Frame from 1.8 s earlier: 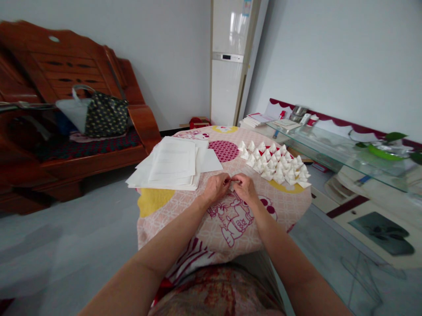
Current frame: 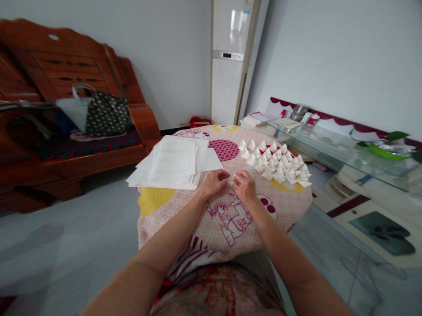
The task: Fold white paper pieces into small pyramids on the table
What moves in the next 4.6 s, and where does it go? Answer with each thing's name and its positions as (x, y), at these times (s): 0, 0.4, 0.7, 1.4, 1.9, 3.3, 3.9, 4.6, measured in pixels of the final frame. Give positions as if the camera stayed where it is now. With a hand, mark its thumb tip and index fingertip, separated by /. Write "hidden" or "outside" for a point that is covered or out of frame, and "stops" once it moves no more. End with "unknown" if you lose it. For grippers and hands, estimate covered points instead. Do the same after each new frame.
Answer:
right hand: (236, 182)/(231, 183) (234, 183)/(230, 185) (234, 182)/(230, 184) (234, 182)/(231, 183) (236, 181)/(233, 173) (240, 182)/(239, 186) (243, 183)/(235, 175) (244, 179)/(240, 181)

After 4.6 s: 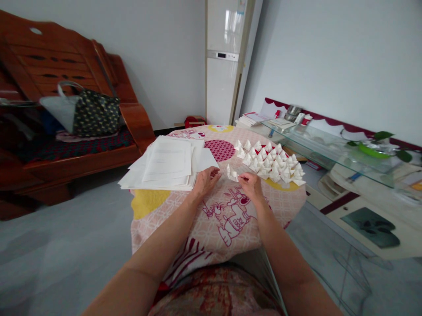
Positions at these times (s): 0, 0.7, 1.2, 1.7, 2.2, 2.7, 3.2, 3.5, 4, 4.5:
small folded white paper pyramid: (232, 175) (273, 185) stops
white rectangular paper piece: (206, 159) (206, 159) (206, 159) (206, 159) (206, 159) (206, 159) (208, 158) (210, 161) (217, 165) (223, 168)
left hand: (220, 174)/(220, 172) (217, 177)/(220, 175) (216, 178)/(219, 175) (216, 179)/(220, 176) (207, 172)/(213, 170) (208, 171)/(209, 170) (204, 166)/(206, 169) (210, 166)/(212, 169) (219, 168)/(219, 165) (210, 158)/(217, 163)
right hand: (240, 179)/(237, 181) (277, 189)/(275, 192) (274, 185)/(274, 188) (253, 179)/(252, 184) (230, 180)/(231, 183) (230, 180)/(230, 183) (230, 180)/(231, 183) (231, 180)/(230, 183) (223, 184)/(224, 172) (235, 179)/(228, 171)

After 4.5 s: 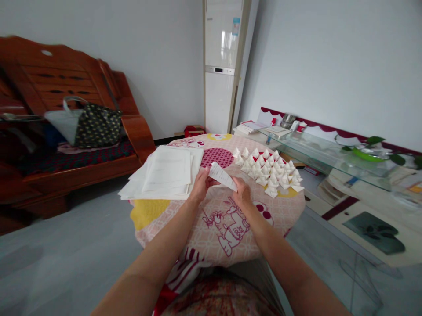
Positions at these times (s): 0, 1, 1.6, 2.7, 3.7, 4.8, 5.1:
white rectangular paper piece: (222, 176) (224, 176) (227, 180) (220, 188) (220, 187) (221, 187) (223, 187)
left hand: (209, 166)/(216, 172) (218, 176)/(208, 157) (219, 181)/(217, 186) (210, 188)/(205, 174) (207, 188)/(202, 176) (210, 188)/(219, 186) (217, 192)/(222, 188)
right hand: (234, 186)/(227, 178) (236, 186)/(230, 175) (236, 184)/(233, 186) (233, 188)/(231, 188) (232, 187)/(229, 188) (232, 187)/(230, 188) (233, 187)/(233, 189)

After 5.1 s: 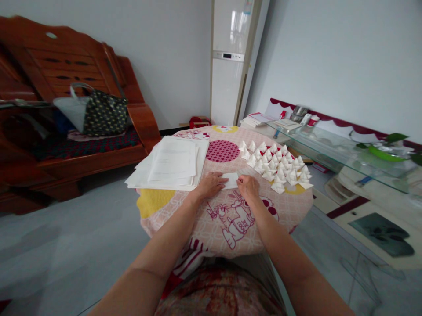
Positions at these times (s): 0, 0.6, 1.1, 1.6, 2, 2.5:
left hand: (221, 185)/(227, 181) (223, 187)/(228, 181) (223, 187)/(227, 180) (224, 187)/(227, 180) (223, 188)/(227, 178) (210, 189)/(225, 180)
right hand: (238, 180)/(238, 183) (230, 186)/(228, 187) (238, 188)/(235, 187) (236, 182)/(234, 182) (232, 185)/(232, 186) (232, 186)/(233, 186)

